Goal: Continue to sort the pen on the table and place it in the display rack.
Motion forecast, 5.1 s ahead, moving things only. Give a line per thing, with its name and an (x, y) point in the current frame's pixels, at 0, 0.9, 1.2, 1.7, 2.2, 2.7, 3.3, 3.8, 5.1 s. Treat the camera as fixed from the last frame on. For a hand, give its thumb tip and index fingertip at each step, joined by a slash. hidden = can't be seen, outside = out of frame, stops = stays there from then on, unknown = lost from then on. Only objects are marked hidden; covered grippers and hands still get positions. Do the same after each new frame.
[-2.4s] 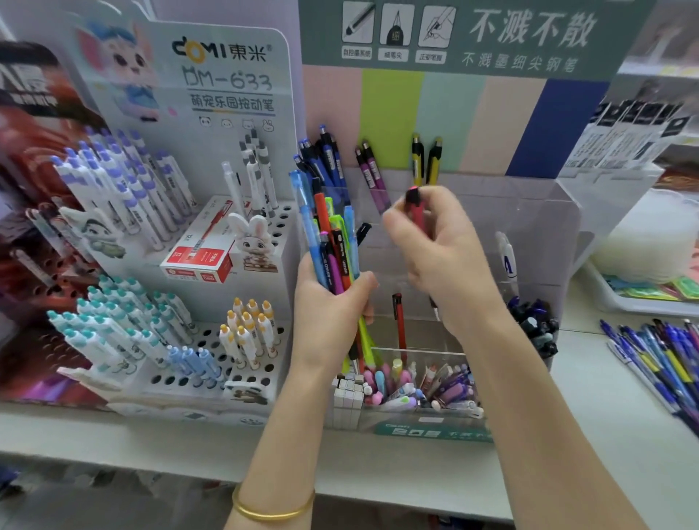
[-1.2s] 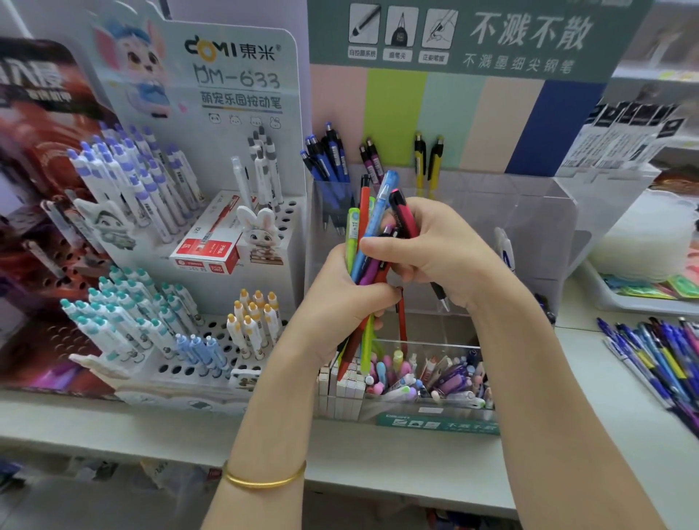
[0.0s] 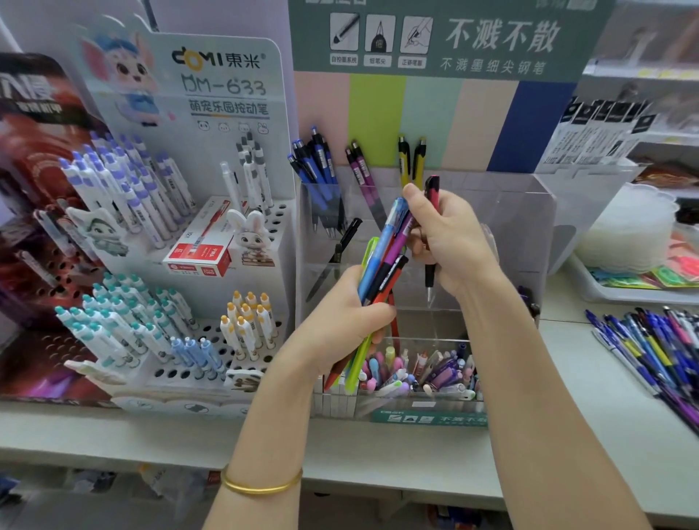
bunch of multicolored pens: (369, 290) (326, 227) (317, 221) (342, 230) (345, 234) (352, 248) (349, 272) (352, 285) (357, 279)
pink pen with black grip: (431, 238) (429, 141) (437, 168) (404, 206) (396, 234) (381, 243) (367, 266) (370, 280) hidden
purple pen with black grip: (393, 254) (398, 151) (405, 185) (391, 220) (385, 255) (391, 254) (377, 277) (379, 274) hidden
pair of light blue pens: (380, 249) (315, 188) (300, 182) (323, 186) (325, 196) (334, 207) (328, 230) (332, 243) (353, 240)
bunch of lime green pens: (363, 317) (335, 248) (328, 237) (350, 241) (356, 250) (359, 264) (351, 288) (353, 302) (352, 284)
left hand: (400, 307)/(392, 276) (356, 233)/(346, 213) (351, 217)/(337, 200) (375, 229)/(372, 212) (387, 239)/(378, 223) (385, 254)/(383, 224) (378, 270)/(383, 257) (393, 299)/(387, 272) (395, 286)/(377, 264)
right hand: (405, 185)/(403, 209) (428, 106)/(436, 114) (427, 131)/(431, 136) (383, 158)/(388, 166) (381, 160)/(378, 203) (369, 180)/(383, 208) (354, 218)/(353, 202) (339, 197)/(337, 215) (364, 238)/(386, 249)

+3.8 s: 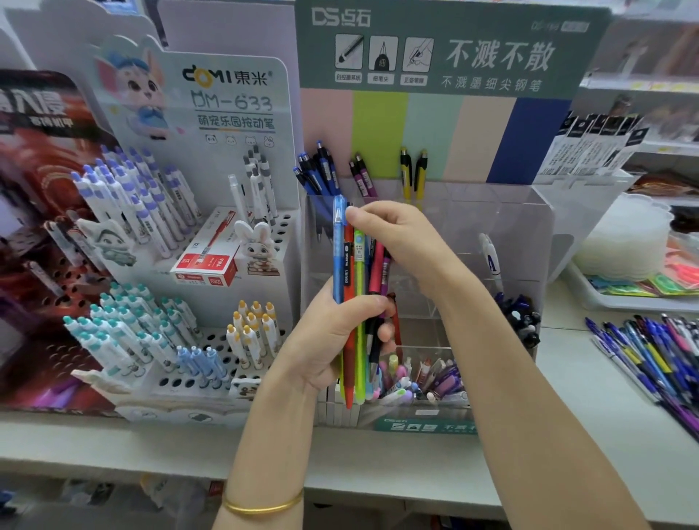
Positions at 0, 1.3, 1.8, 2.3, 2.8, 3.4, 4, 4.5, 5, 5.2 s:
bunch of multicolored pens: (358, 295) (362, 288) (353, 267) (304, 263) (329, 294) (338, 319) (342, 317) (348, 315) (341, 354) (286, 339)
pink pen with black grip: (376, 290) hidden (370, 257) (319, 258) (346, 289) (343, 314) (349, 311) (361, 312) (351, 351) (291, 336)
purple pen with black grip: (384, 284) hidden hidden hidden hidden (364, 319) (367, 311) (362, 334) (358, 355) (302, 335)
pair of red pens with black caps: hidden (415, 284) (397, 291) (429, 265) (409, 321) (394, 328) stops
pair of light blue pens: (339, 254) (358, 250) (338, 235) (283, 232) (308, 260) (312, 281) (346, 275) (374, 281) (426, 260) (386, 279)
bunch of lime green pens: (359, 311) (357, 293) (353, 278) (301, 279) (328, 305) (335, 340) (336, 338) (341, 331) (332, 359) (276, 350)
left hand: (399, 308)/(392, 282) (399, 295)/(381, 273) (380, 258)/(375, 262) (330, 261)/(318, 257) (361, 292)/(354, 277) (371, 330)/(376, 302) (373, 330)/(373, 307) (371, 322)/(365, 299) (362, 363)/(359, 342) (317, 344)/(304, 335)
right hand: (345, 209)/(343, 226) (369, 249)/(391, 260) (391, 235)/(384, 239) (425, 218)/(425, 230) (392, 299)/(412, 303) (380, 264)/(370, 260) (380, 223)/(372, 216) (342, 249)/(364, 249) (457, 205)/(454, 208) (403, 223)/(401, 228)

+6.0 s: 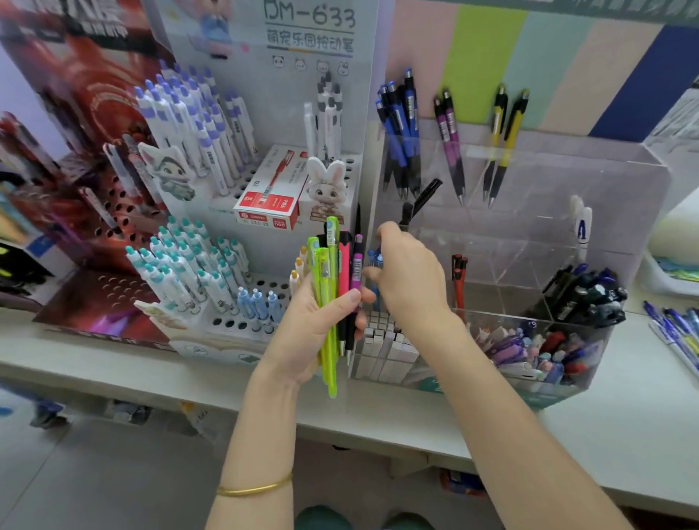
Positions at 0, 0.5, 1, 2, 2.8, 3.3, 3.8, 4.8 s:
bunch of multicolored pens: (336, 295) (357, 290) (383, 269) (382, 263) (364, 273) (368, 274) (384, 272) (382, 263)
pink pen with black grip: (343, 290) (364, 285) (371, 277) (386, 263) (365, 275) (365, 282) (381, 281) (392, 258)
purple pen with black grip: (355, 290) (375, 281) (382, 274) (396, 258) (380, 271) (387, 272) (407, 268) hidden
bunch of lime green pens: (327, 306) (349, 297) (397, 266) (451, 285) (428, 273) (447, 269) stops
clear pen with blue cap: hidden hidden hidden hidden hidden (378, 258) (400, 256) (455, 219)
pair of red pens with black caps: hidden hidden hidden (376, 257) (355, 274) (358, 279) (375, 274) (380, 262)
left hand: (360, 292)/(361, 274) (381, 286)/(374, 269) (401, 284)/(404, 269) (402, 261)/(405, 263) (386, 265)/(387, 246) (383, 283)/(406, 250) (401, 284)/(420, 263) (409, 253)/(413, 251)
right hand: (369, 258)/(381, 235) (411, 239)/(403, 224) (362, 250)/(387, 204) (439, 216)/(443, 195) (402, 246)/(424, 229) (407, 264)/(420, 235) (424, 217)/(404, 225) (482, 194)/(486, 179)

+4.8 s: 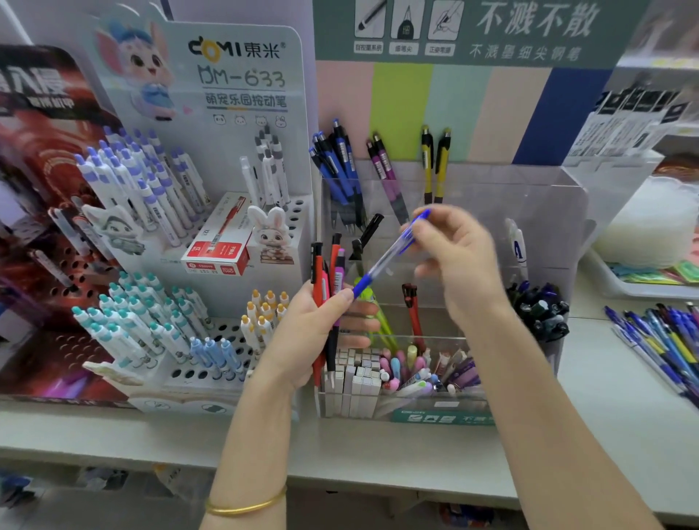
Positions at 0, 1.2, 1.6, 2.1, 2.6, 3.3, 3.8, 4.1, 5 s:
bunch of multicolored pens: (327, 301) (374, 316) (380, 317) (389, 347) (370, 342) (397, 314) hidden hidden hidden
pink pen with black grip: (336, 295) (374, 321) (377, 328) (371, 334) (366, 338) (393, 312) (436, 226) (464, 97) (545, 107)
purple pen with black grip: hidden (390, 312) (396, 323) (397, 336) (370, 343) (403, 314) (434, 240) (455, 120) (425, 170)
clear pen with blue cap: (390, 254) (392, 238) stops
pair of red pens with black caps: (322, 301) (375, 300) (385, 295) (430, 274) (442, 305) (438, 312) stops
left hand: (351, 289)/(357, 286) (403, 307)/(415, 301) (412, 312)/(420, 305) (404, 339)/(410, 333) (387, 339)/(400, 339) (416, 312)/(425, 304) (438, 252)/(436, 241) (416, 209)/(404, 190) (441, 204)/(449, 194)
right hand: (413, 228)/(413, 214) (385, 240)/(378, 267) (395, 243)/(388, 256) (430, 228)/(425, 243) (424, 280)/(441, 295) (422, 262)/(409, 267) (448, 188)/(454, 189) (467, 65)/(476, 66) (547, 76)/(563, 75)

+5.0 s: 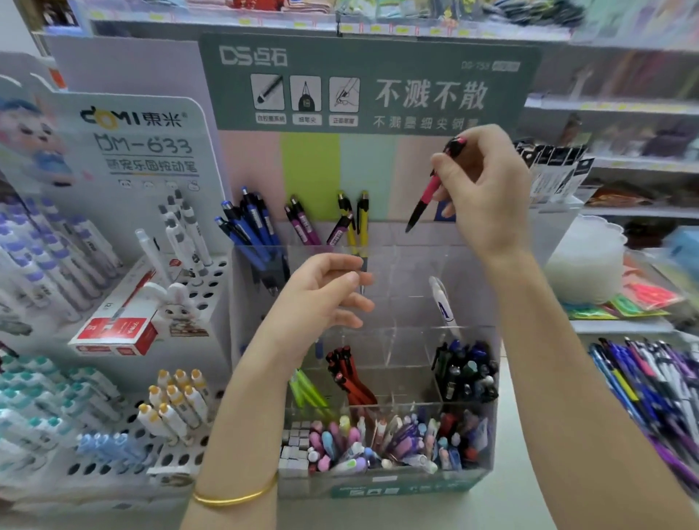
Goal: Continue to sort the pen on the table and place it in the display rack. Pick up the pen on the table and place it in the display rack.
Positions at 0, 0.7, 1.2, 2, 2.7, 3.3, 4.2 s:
pink pen with black grip: (434, 186) (403, 230) hidden hidden hidden hidden hidden
bunch of blue and yellow pens: (620, 382) (620, 382) (620, 382) (620, 382) (614, 395) (594, 382) (591, 384)
left hand: (352, 273)/(362, 262) (438, 294)/(450, 285) (624, 406)/(616, 394) (659, 456)/(602, 403) (612, 429)/(606, 426) (618, 368)/(564, 362) (620, 389)/(570, 367)
right hand: (441, 151)/(453, 151) (477, 227)/(494, 216) (691, 410)/(690, 407) outside/(697, 379) (675, 358)/(666, 352) (673, 343)/(665, 338) (665, 338)/(663, 332)

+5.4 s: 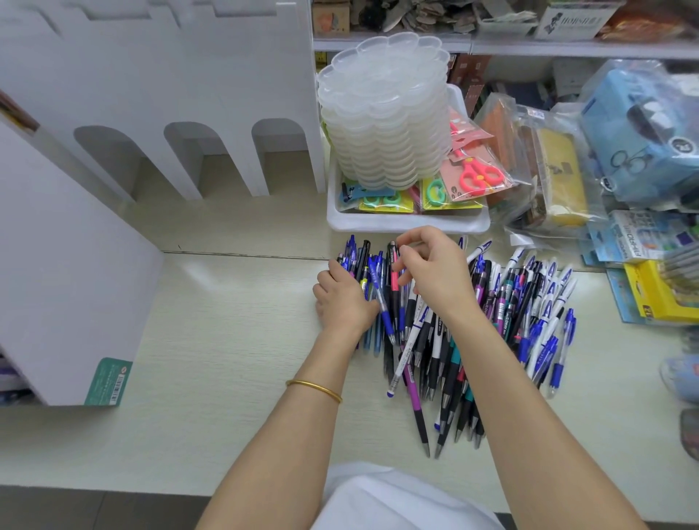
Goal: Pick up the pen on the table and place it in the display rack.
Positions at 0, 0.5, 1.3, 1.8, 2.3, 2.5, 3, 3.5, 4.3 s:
bunch of blue and yellow pens: (360, 290) (362, 287) (363, 291) (361, 290) (357, 300) (352, 302) (349, 309) (345, 310) (287, 217)
left hand: (380, 299)/(326, 260) (389, 301)/(329, 255) (360, 291)/(331, 261) (370, 289)/(338, 278) (374, 303)/(360, 293) (367, 309)/(362, 297) (365, 314)/(351, 299) (358, 315)/(340, 300) (316, 250)/(279, 216)
right hand: (409, 248)/(398, 242) (415, 249)/(404, 242) (393, 300)/(379, 297) (399, 300)/(380, 294) (393, 298)/(381, 296) (390, 299)/(378, 295) (389, 297)/(376, 298) (391, 300)/(378, 302) (344, 243)/(289, 248)

